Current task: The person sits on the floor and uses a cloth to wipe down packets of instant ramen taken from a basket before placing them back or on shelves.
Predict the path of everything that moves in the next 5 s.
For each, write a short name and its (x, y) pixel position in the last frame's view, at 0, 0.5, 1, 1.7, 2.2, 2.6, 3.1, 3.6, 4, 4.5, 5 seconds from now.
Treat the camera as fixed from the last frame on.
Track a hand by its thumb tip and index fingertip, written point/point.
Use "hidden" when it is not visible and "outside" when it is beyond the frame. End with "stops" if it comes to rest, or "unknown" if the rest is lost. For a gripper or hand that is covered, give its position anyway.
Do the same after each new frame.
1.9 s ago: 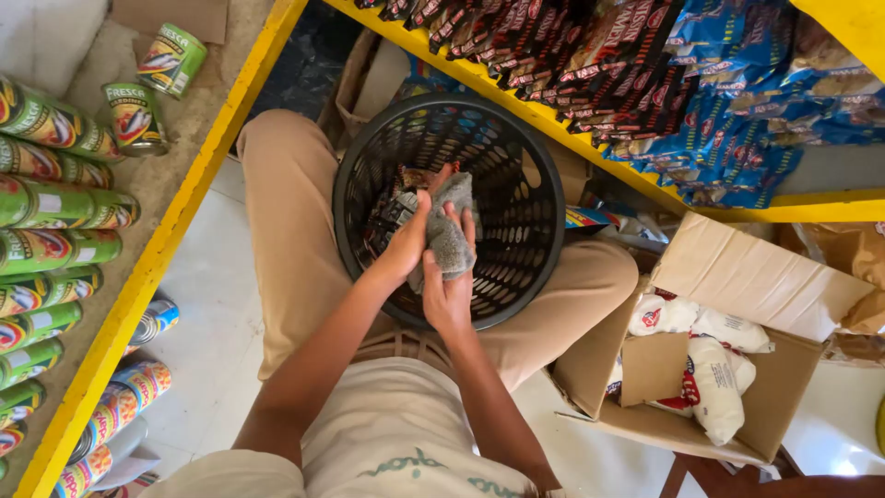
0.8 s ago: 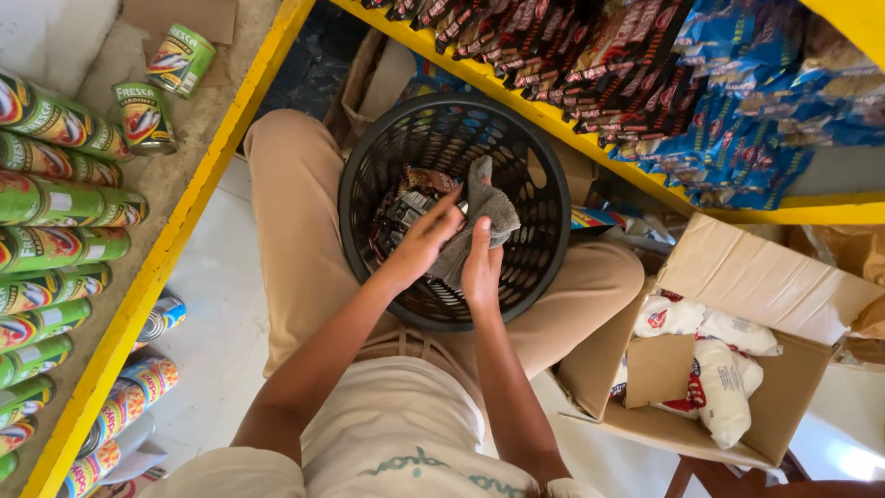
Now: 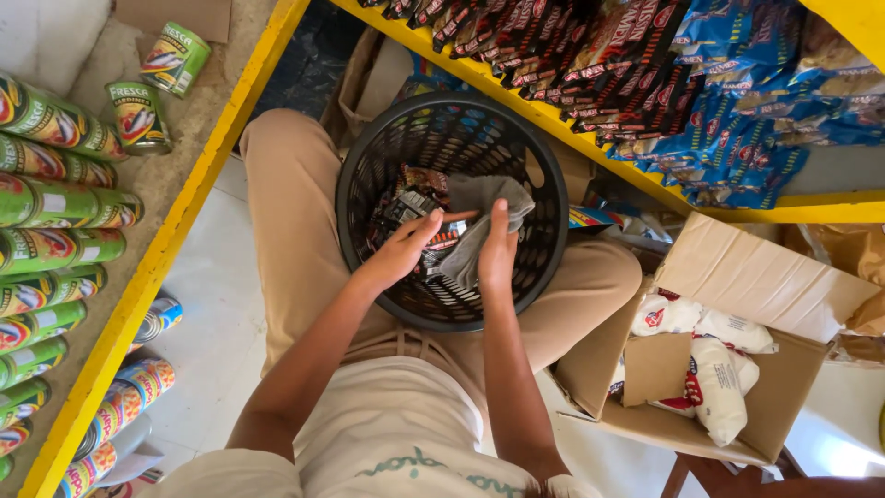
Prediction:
gray cloth: (484, 214) (503, 206) (469, 209) (484, 220) (524, 241) (527, 235) (489, 218) (490, 218) (530, 206) (484, 232) (513, 226)
black and red Nissin ramen packet: (442, 238) (461, 220) (447, 203) (445, 219) (473, 232) (464, 239) (461, 224) (459, 231) (478, 243) (448, 269) (459, 248)
left hand: (436, 215)/(464, 220) (450, 221)/(463, 212) (436, 205)/(449, 175) (423, 215)/(441, 188) (447, 229)/(467, 193) (442, 215)/(459, 193) (454, 216)/(467, 189) (457, 225)/(464, 193) (463, 234)/(489, 212) (443, 226)/(464, 254) (437, 221)/(479, 224)
right hand: (504, 203)/(491, 196) (540, 205)/(522, 190) (451, 221)/(477, 189) (475, 227)/(483, 202) (527, 234)/(503, 219) (538, 244)/(534, 235) (483, 233)/(505, 202) (487, 226)/(520, 195) (526, 210)/(551, 184) (463, 261)/(475, 223) (508, 242)/(536, 207)

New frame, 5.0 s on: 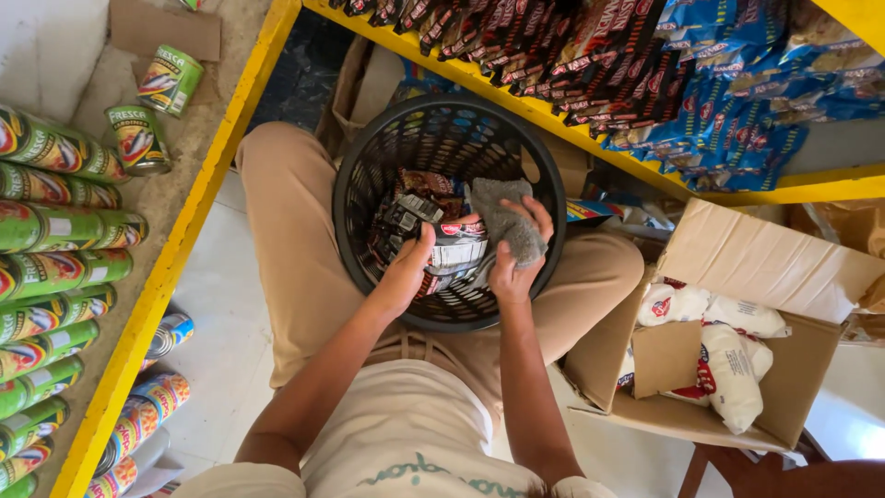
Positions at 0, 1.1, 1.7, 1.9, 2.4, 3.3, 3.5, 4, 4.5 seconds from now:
gray cloth: (507, 224) (504, 247) (483, 234) (499, 221) (497, 231) (535, 240) (508, 261) (482, 258) (501, 234)
black and red Nissin ramen packet: (454, 249) (458, 225) (464, 209) (466, 219) (458, 228) (447, 215) (443, 208) (436, 213) (444, 213)
left hand: (430, 224)/(473, 224) (451, 276)/(441, 216) (453, 229)/(460, 191) (457, 244)/(460, 203) (433, 236)/(460, 239) (426, 216)/(440, 202) (428, 214)/(443, 203) (420, 220)/(435, 215) (430, 220)/(442, 210)
right hand: (502, 241)/(530, 203) (505, 228)/(489, 216) (485, 251)/(487, 233) (494, 226)/(480, 216) (508, 226)/(489, 214) (566, 232)/(543, 213) (515, 276)/(510, 260) (482, 261)/(487, 236) (513, 235)/(503, 220)

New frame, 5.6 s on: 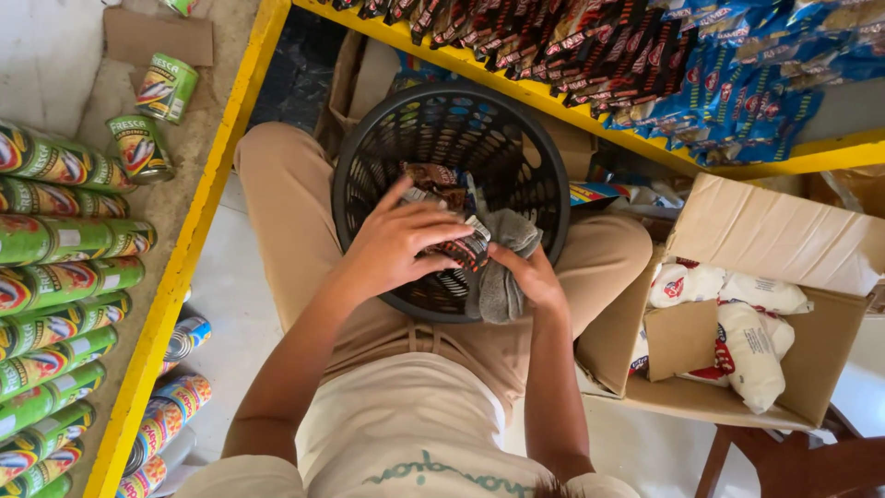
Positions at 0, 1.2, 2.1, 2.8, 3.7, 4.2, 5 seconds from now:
gray cloth: (503, 263) (494, 232) (457, 227) (471, 218) (508, 219) (510, 219) (491, 217)
black and red Nissin ramen packet: (459, 238) (448, 241) (445, 210) (428, 211) (461, 218) (455, 202) (418, 189)
left hand: (450, 267)/(469, 228) (435, 235)/(445, 213) (415, 204)/(451, 218) (414, 203)/(434, 191) (395, 192)/(453, 200) (442, 210)/(450, 192) (433, 210)/(428, 191)
right hand: (494, 246)/(496, 224) (482, 241)/(487, 215) (461, 254)/(464, 209) (448, 237)/(451, 202) (513, 189)/(484, 196) (534, 193)/(498, 183) (494, 210)/(498, 178)

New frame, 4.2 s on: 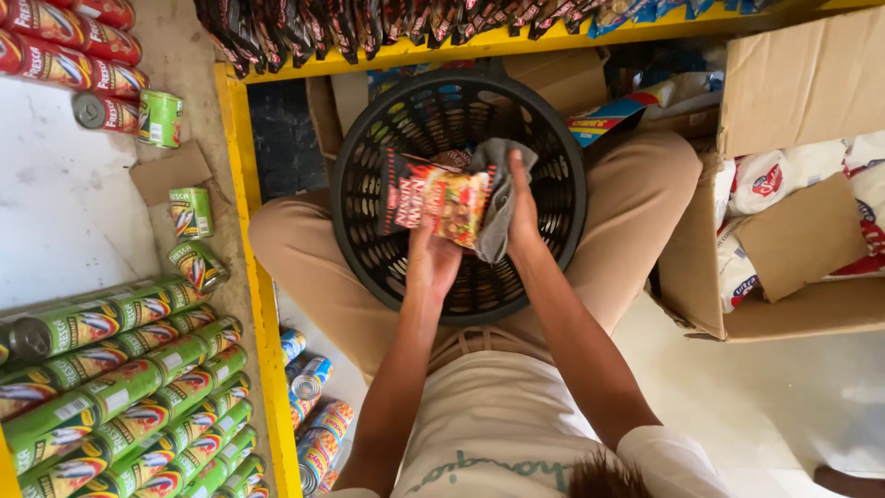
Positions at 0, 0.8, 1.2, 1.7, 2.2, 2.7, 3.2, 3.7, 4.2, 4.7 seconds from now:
gray cloth: (499, 194) (449, 214) (448, 228) (487, 209) (434, 207) (437, 213) (517, 167) (487, 162) (547, 129) (519, 128)
black and red Nissin ramen packet: (438, 201) (398, 204) (401, 206) (408, 206) (409, 231) (405, 210) (408, 217) (409, 220) (423, 226) (454, 229)
left hand: (423, 217)/(435, 190) (418, 219)/(412, 199) (419, 222)/(416, 199) (389, 227)/(413, 204) (406, 236)/(434, 214) (397, 228)/(424, 205) (375, 226)/(410, 207) (377, 227)/(413, 208) (388, 226)/(427, 210) (453, 225)/(473, 208)
right hand: (516, 155)/(485, 156) (457, 205)/(457, 166) (450, 222)/(456, 182) (513, 230)/(494, 177) (432, 219)/(419, 180) (432, 231)/(425, 195) (504, 159)/(523, 164) (505, 141)/(500, 118) (575, 42)/(584, 19) (429, 201)/(413, 168)

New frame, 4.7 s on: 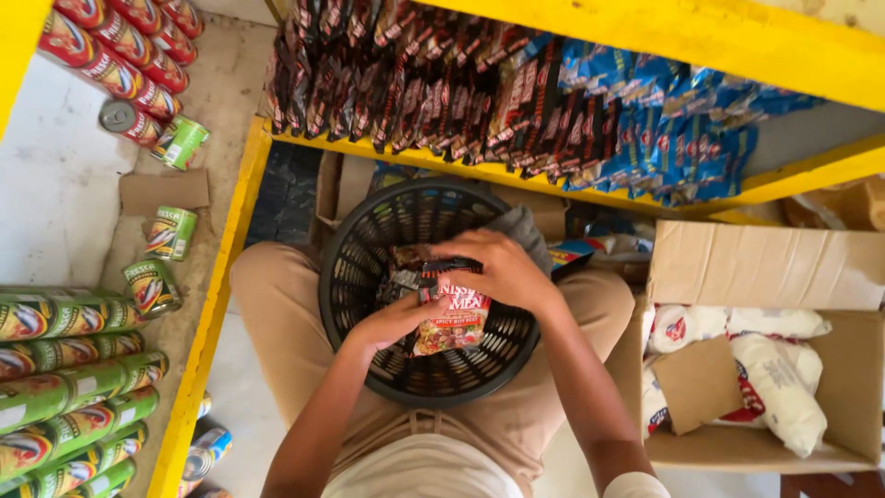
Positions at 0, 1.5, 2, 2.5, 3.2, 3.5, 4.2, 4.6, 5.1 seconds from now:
black and red Nissin ramen packet: (451, 306) (468, 240) (519, 143) (527, 102) (523, 93) (519, 91) (512, 88) (515, 75) (525, 73)
left hand: (445, 303)/(461, 293) (432, 266)/(436, 250) (480, 178)/(479, 170) (489, 163)/(491, 147) (491, 155)/(492, 143) (484, 154)/(486, 145) (481, 156)/(486, 148) (479, 163)/(484, 152) (496, 156)/(501, 140)
right hand: (447, 275)/(440, 246) (490, 207)/(495, 209) (543, 94)/(553, 81) (554, 54)/(546, 45) (561, 49)/(560, 32) (547, 54)/(550, 30) (534, 68)/(534, 32) (556, 66)/(562, 33) (546, 78)/(553, 50)

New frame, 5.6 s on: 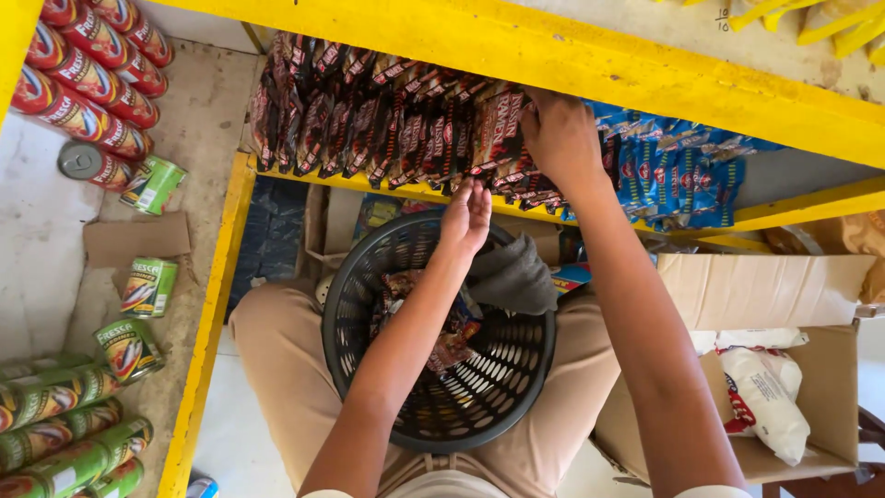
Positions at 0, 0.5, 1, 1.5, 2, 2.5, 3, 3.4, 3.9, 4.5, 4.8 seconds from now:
gray cloth: (514, 277) (514, 277) (514, 277) (503, 277) (496, 267) (425, 308) (404, 320) (428, 317) (471, 291) (488, 274) (476, 273)
left hand: (467, 182)/(468, 182) (464, 186)/(463, 187) (470, 188)/(471, 187) (393, 282)/(398, 287) (413, 301)/(416, 300) (414, 288)/(427, 284) (383, 318)/(407, 294) (390, 291)/(425, 289) (477, 308)/(472, 272) (446, 321)/(441, 304) (430, 330)/(421, 316)
right hand: (526, 114)/(526, 85) (527, 120)/(530, 95) (547, 118)/(554, 87) (540, 246)/(544, 243) (517, 240)/(513, 243) (420, 301)/(426, 286) (366, 338)/(369, 318) (461, 304)/(477, 271) (499, 292)/(474, 268) (520, 273)/(488, 259) (510, 273)/(480, 264)

